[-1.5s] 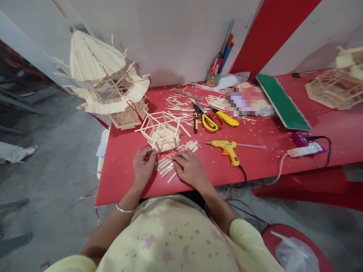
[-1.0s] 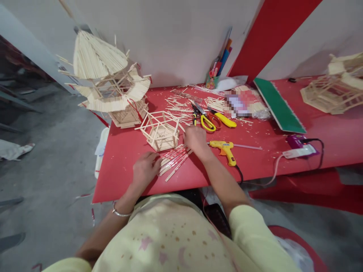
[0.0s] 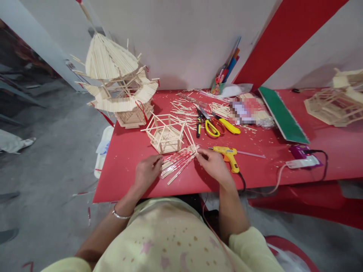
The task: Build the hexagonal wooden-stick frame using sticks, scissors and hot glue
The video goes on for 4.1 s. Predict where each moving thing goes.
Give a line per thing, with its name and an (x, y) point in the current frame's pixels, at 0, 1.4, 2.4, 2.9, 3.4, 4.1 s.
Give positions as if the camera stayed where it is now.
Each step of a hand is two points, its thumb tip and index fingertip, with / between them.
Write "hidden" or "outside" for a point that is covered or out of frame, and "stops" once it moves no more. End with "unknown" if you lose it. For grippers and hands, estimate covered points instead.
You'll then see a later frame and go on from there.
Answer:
long wooden stick: (191, 139) (186, 160) (182, 132) stops
left hand: (161, 160)/(163, 158) (168, 162)/(170, 166) (170, 156)/(165, 157) (156, 148)/(155, 151) (147, 150)/(147, 145) (154, 151)/(156, 150)
right hand: (198, 155)/(195, 157) (178, 176)/(179, 175) (192, 120)/(191, 120) (184, 128)/(183, 131) (176, 153)/(168, 153) (193, 120)/(191, 119)

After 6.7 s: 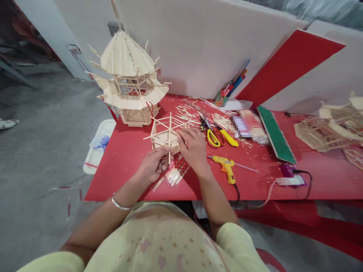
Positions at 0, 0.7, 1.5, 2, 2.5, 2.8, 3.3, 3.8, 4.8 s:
short wooden stick: (170, 150) (170, 149) (169, 152) (191, 161) (176, 159) (175, 156) (172, 154) (172, 154) (175, 174)
left hand: (172, 148)/(170, 153) (173, 147)/(174, 148) (173, 150)/(173, 151) (188, 172)/(188, 172) (177, 153)/(173, 157) (171, 146)/(166, 152) (170, 144)/(166, 151) (170, 142)/(167, 148) (181, 161)/(181, 157)
right hand: (179, 135)/(175, 130) (176, 135)/(173, 132) (178, 135)/(176, 130) (190, 162)/(187, 163) (179, 168)/(176, 173) (174, 154)/(171, 160) (170, 148)/(168, 155) (169, 147)/(168, 155) (202, 160)/(200, 169)

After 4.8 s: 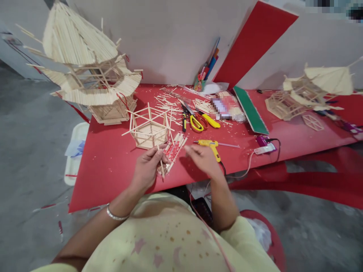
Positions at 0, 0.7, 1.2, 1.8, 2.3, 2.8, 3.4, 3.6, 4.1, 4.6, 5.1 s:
scissors with yellow and red handles: (193, 118) (205, 113) (174, 166) (166, 172) (167, 170) (166, 171) (168, 168) (165, 169) (164, 169) (186, 158) (181, 157)
short wooden stick: (161, 163) (158, 149) (163, 158) (154, 161) (151, 158) (150, 162) (152, 156) (150, 163) (154, 160) (149, 156) (153, 154)
left hand: (164, 150)/(166, 146) (162, 149)/(161, 141) (166, 158)/(166, 155) (157, 163)/(157, 156) (153, 161)/(152, 154) (153, 163)/(153, 158) (153, 162)/(151, 153) (155, 163)/(152, 155) (158, 163)/(154, 155) (153, 157)/(151, 151) (154, 143)/(152, 144)
right hand: (186, 145)/(186, 154) (199, 121)/(205, 110) (173, 170)/(171, 152) (166, 173)/(160, 161) (159, 172)/(159, 161) (159, 173)/(159, 162) (163, 170)/(164, 158) (161, 170)/(161, 157) (163, 170)/(159, 160) (179, 158)/(185, 151) (182, 162)/(187, 154)

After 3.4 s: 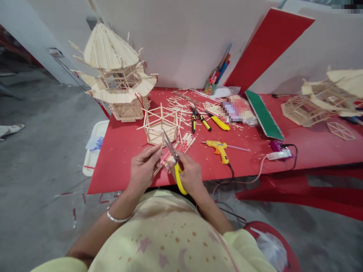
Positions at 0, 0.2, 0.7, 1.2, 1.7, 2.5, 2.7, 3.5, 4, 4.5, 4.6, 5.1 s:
scissors with yellow and red handles: (176, 161) (172, 162) (172, 163) (193, 156) (188, 154) (185, 145) stops
short wooden stick: (162, 147) (160, 152) (164, 150) (159, 148) (163, 147) (164, 137) stops
left hand: (163, 152)/(161, 145) (164, 152)/(162, 146) (167, 153)/(164, 146) (163, 148)/(161, 144) (164, 137)/(163, 138) (159, 128)/(157, 136) (159, 128)/(158, 136) (165, 124)/(157, 136) (165, 125)/(159, 136) stops
right hand: (170, 162)/(172, 152) (169, 163)/(170, 151) (171, 164)/(168, 154) (187, 154)/(193, 150) (189, 159)/(194, 152) (164, 142)/(164, 152) (164, 139)/(163, 148) stops

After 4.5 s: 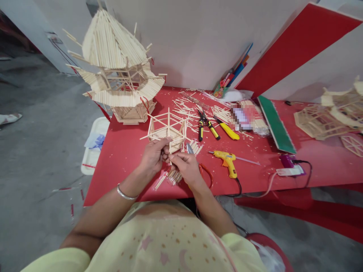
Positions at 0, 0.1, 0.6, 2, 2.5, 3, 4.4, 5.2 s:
right hand: (169, 155)/(169, 166) (170, 155)/(169, 166) (170, 154)/(168, 163) (171, 149)/(167, 154) (171, 150)/(168, 154) (171, 151)/(167, 155) stops

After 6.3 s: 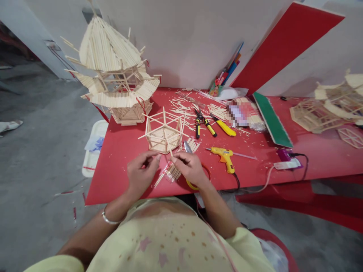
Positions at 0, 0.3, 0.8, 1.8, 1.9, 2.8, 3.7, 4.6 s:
black and yellow pliers: (201, 122) (201, 122) (201, 122) (237, 119) (239, 135) (222, 139) (224, 137) (229, 137)
short wooden stick: (171, 154) (175, 163) (186, 171) (200, 136) (202, 135) (214, 128) stops
left hand: (163, 154)/(162, 153) (171, 169)/(177, 167) (184, 174)/(185, 178) (201, 138)/(199, 141) unknown
right hand: (172, 157)/(170, 164) (179, 168)/(180, 172) (192, 173)/(192, 176) (248, 122)/(224, 125) (244, 144)/(223, 136) (223, 149)/(221, 136) (225, 148)/(225, 135) (232, 149)/(227, 138)

